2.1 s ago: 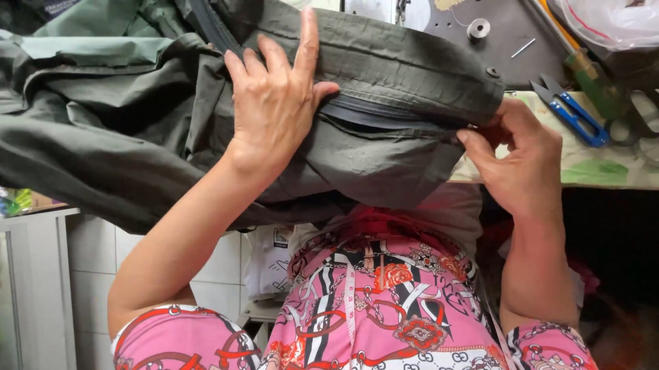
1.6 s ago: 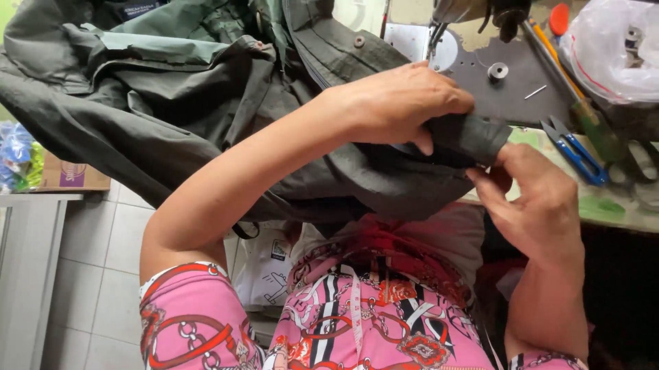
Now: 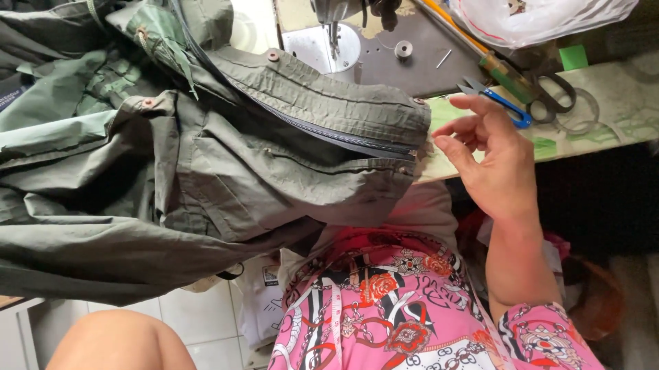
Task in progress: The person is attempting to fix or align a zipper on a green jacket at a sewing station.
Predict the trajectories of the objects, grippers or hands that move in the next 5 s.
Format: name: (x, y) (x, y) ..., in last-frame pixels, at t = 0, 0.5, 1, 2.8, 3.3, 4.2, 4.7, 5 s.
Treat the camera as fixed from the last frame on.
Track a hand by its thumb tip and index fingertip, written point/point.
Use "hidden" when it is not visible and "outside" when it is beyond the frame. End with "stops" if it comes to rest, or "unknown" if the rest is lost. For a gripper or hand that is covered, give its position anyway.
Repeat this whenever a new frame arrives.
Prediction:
dark green zippered jacket: (196, 154) (196, 154) (174, 153) (216, 166) (211, 169) (227, 185) (218, 206) (234, 180)
right hand: (439, 137)/(454, 98) (411, 131)/(419, 99) (354, 148)/(355, 117) (493, 196)/(463, 168) (404, 222)/(377, 178) (336, 181)/(305, 157) (220, 78)/(159, 56) (334, 14)/outside

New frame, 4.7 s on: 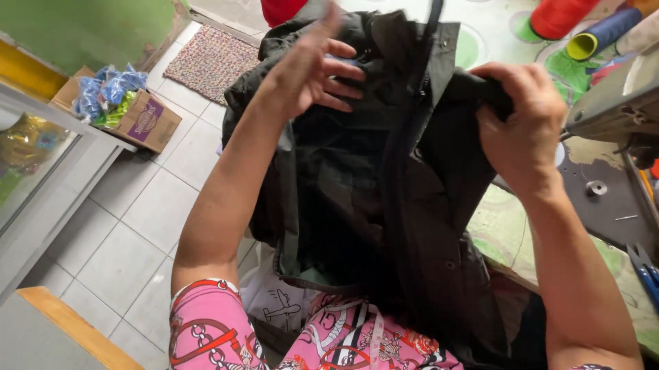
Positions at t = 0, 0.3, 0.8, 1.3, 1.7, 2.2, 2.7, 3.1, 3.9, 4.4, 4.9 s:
dark green zippered jacket: (376, 180) (420, 172) (443, 198) (394, 191) (410, 174) (419, 164) (414, 165) (416, 159) (409, 165) (399, 158) (398, 160)
left hand: (339, 20)/(358, 54) (371, 61)/(381, 30) (381, 170)/(359, 108) (268, 101)/(294, 81) (413, 65)/(416, 41) (443, 65)/(441, 70) (447, 65)/(458, 68) (459, 85)/(458, 74) (433, 79)/(430, 71) (388, 70)/(396, 44) (389, 76)/(387, 57)
right hand: (489, 108)/(476, 73) (625, 124)/(605, 82) (607, 140)/(602, 101) (485, 173)/(502, 118) (475, 158)/(478, 101) (457, 149)/(486, 96) (498, 114)/(496, 98) (478, 120)/(496, 98) (441, 120)/(446, 91) (456, 81)/(463, 54) (468, 91)/(485, 72)

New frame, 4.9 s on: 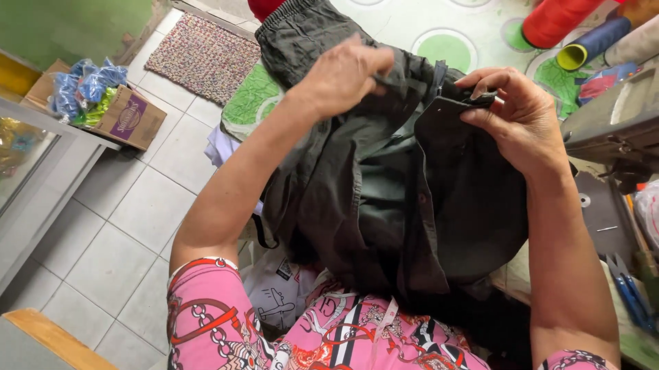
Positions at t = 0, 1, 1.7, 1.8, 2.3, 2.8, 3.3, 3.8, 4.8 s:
dark green zippered jacket: (391, 180) (402, 183) (407, 182) (410, 182) (413, 182) (413, 182) (411, 186) (402, 185) (396, 191)
left hand: (382, 92)/(380, 73) (400, 61)/(399, 54) (416, 78)/(415, 77) (421, 81)/(420, 79) (429, 81)/(430, 80) (421, 77)/(422, 76) (423, 93)/(422, 82) (408, 86)/(406, 74) (412, 98)/(403, 73)
right hand: (462, 115)/(479, 98) (466, 109)/(473, 92) (467, 104)/(474, 88) (468, 103)/(476, 85) (456, 104)/(462, 89) (472, 115)/(495, 95) (446, 117)/(464, 108) (434, 118)/(448, 109) (421, 103)/(426, 83)

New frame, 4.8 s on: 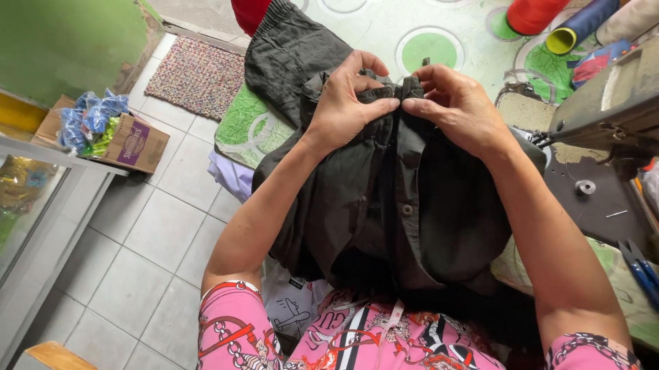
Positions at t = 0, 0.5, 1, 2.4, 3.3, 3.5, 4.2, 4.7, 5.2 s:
left hand: (396, 102)/(383, 78) (388, 98)/(385, 84) (362, 86)/(372, 95) (402, 179)/(392, 163) (376, 141)/(368, 119) (381, 122)/(374, 106) (387, 104)/(380, 101) (392, 103)/(400, 87) (403, 112)/(406, 93)
right hand: (406, 105)/(410, 85) (405, 116)/(406, 99) (409, 117)/(410, 100) (419, 140)/(415, 150) (419, 127)/(422, 87) (415, 124)/(415, 105) (410, 127)/(405, 113) stops

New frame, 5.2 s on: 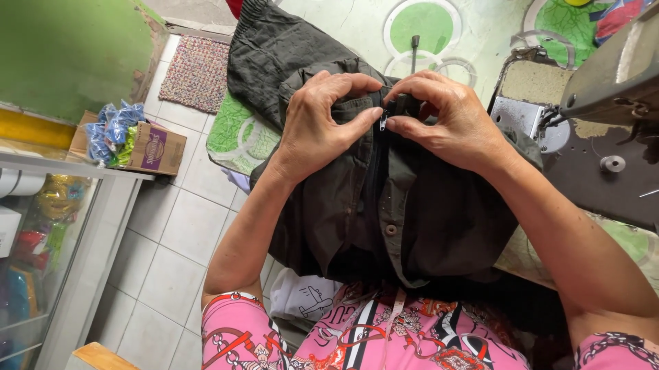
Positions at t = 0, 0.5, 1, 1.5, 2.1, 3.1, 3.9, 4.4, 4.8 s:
left hand: (379, 109)/(379, 89) (374, 107)/(380, 101) (372, 106)/(370, 100) (375, 108)/(368, 99) (361, 119)/(359, 101) (353, 104)/(362, 104) (373, 111)/(380, 111) (386, 120)/(384, 114) (379, 109)/(380, 113)
right hand: (389, 122)/(385, 105) (391, 121)/(387, 106) (387, 116)/(382, 101) (382, 117)/(386, 110) (387, 116)/(390, 112) (388, 121)/(388, 115) (392, 120)/(394, 113) (397, 118)/(399, 110) (390, 119)/(389, 106)

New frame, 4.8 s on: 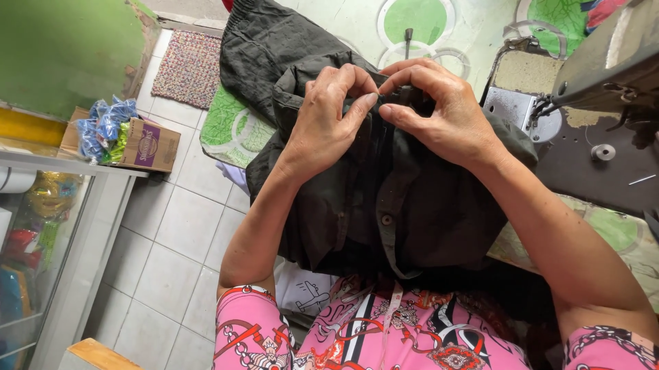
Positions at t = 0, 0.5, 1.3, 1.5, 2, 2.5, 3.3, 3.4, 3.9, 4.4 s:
left hand: (373, 98)/(374, 102) (373, 98)/(366, 90) (357, 104)/(356, 107) (358, 106)/(357, 110) (361, 105)/(362, 104) (371, 119)/(365, 111) (368, 109)/(367, 110) (368, 108)/(365, 110) (367, 101)/(365, 103) (367, 114)/(371, 104)
right hand: (384, 108)/(383, 95) (381, 104)/(380, 102) (379, 111)/(379, 110) (378, 116)/(378, 114) (379, 111)/(380, 112) (384, 111)/(388, 111) (397, 113)/(386, 106) (400, 105)/(389, 103) stops

